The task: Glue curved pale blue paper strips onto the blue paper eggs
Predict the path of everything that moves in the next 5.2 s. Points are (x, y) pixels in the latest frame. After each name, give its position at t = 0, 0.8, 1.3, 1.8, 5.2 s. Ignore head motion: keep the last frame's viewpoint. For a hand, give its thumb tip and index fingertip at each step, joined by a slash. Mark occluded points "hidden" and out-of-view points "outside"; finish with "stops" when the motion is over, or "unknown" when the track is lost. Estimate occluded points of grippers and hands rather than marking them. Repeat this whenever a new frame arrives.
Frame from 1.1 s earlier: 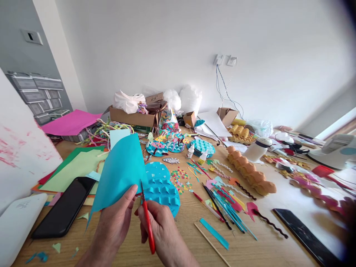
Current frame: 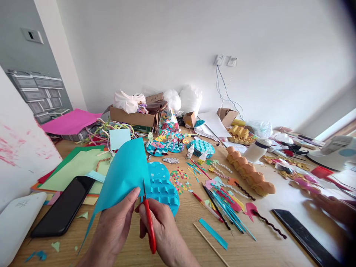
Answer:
large blue paper sheet: (125, 175) (125, 174) (125, 177) (126, 178) (113, 179)
left hand: (143, 189)/(137, 186) (144, 188)/(138, 185) (145, 190)/(139, 189) (144, 193)/(141, 194) (128, 191)/(122, 195)

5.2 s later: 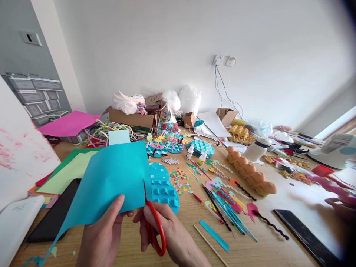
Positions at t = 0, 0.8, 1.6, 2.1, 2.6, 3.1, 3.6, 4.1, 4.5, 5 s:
large blue paper sheet: (111, 182) (111, 182) (110, 182) (111, 184) (112, 186) (112, 185) (114, 187) (114, 188) (113, 187) (116, 188)
red-handled scissors: (152, 215) (150, 211) (149, 211) (151, 212) (151, 209) (151, 208) (153, 208) (153, 203) stops
left hand: (127, 193)/(120, 198) (125, 191)/(120, 187) (126, 199)/(121, 197) (127, 195)/(121, 193) (130, 197)/(116, 186) (129, 195)/(118, 182) (129, 196)/(120, 187) (129, 196)/(122, 187) (131, 200)/(126, 201) (133, 198)/(125, 193)
right hand: (144, 203)/(132, 222) (140, 198)/(131, 219) (142, 198)/(132, 218) (141, 200)/(134, 223) (143, 195)/(139, 221) (145, 194)/(138, 221) (146, 193)/(139, 220) (148, 189)/(140, 213) stops

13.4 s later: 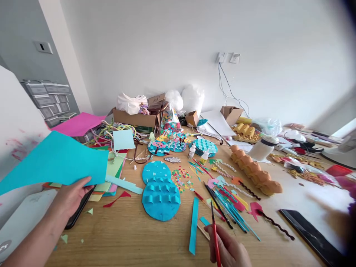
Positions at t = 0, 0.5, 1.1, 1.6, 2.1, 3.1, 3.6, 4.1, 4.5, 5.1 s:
large blue paper sheet: (60, 162) (74, 165) (91, 169) stops
red-handled scissors: (215, 234) (243, 246) (272, 256) (276, 257) stops
blue paper egg with paper loops: (161, 200) (161, 200) (161, 200) (161, 200) (161, 200) (159, 208) (157, 220) (157, 221) (157, 221) (156, 217)
blue paper egg with pale specks: (156, 172) (156, 172) (156, 172) (156, 172) (156, 172) (156, 172) (156, 172) (156, 172) (156, 180) (154, 177)
right hand: (205, 227)/(205, 241) (240, 242)/(238, 247) (275, 258)/outside (237, 237)/(228, 233) (186, 216)/(184, 207) (184, 229)/(180, 218) (184, 248)/(179, 229) (181, 194)/(176, 192) (172, 188)/(169, 184) (171, 183)/(168, 180)

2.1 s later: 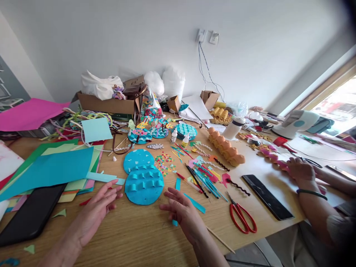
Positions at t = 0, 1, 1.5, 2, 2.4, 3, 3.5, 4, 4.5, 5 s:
blue paper egg with paper loops: (144, 185) (142, 195) (141, 206) (142, 207) (142, 207) (141, 203) (139, 197) (138, 197) (142, 205) (142, 205)
blue paper egg with pale specks: (139, 160) (139, 160) (139, 160) (139, 160) (137, 169) (135, 167) stops
left hand: (117, 190)/(117, 181) (116, 205)/(116, 193) (111, 215)/(115, 201) (118, 183)/(122, 174) (123, 174)/(129, 166) (120, 170)/(125, 163) (120, 172)/(125, 164) (114, 194)/(117, 183) (116, 201)/(121, 189) (122, 180)/(134, 177)
right hand: (169, 198)/(168, 189) (167, 209)/(163, 199) (168, 224)/(163, 209) (164, 178)/(159, 177) (156, 173)/(153, 171) (154, 169)/(151, 166) (154, 169)/(151, 168) (155, 172)/(152, 174) (158, 177)/(155, 177) (150, 168)/(147, 166)

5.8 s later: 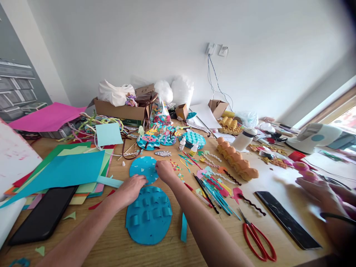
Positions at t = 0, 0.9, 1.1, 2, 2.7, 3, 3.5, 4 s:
pale blue paper strip: (111, 182) (111, 182) (111, 182) (111, 182) (111, 182) (111, 182) (123, 186) (128, 188)
left hand: (139, 185)/(150, 186) (138, 185)/(150, 183) (139, 184)/(149, 183) (134, 184)/(146, 181) (134, 186)/(145, 183) (132, 187)/(145, 183) (120, 176)/(133, 173) (122, 183)/(136, 181)
right hand: (155, 170)/(156, 166) (152, 166)/(153, 162) (151, 166)/(152, 162) (144, 169)/(145, 166) (144, 172)/(143, 173) (143, 168)/(144, 166) (143, 167)/(143, 168) (135, 175)/(136, 175)

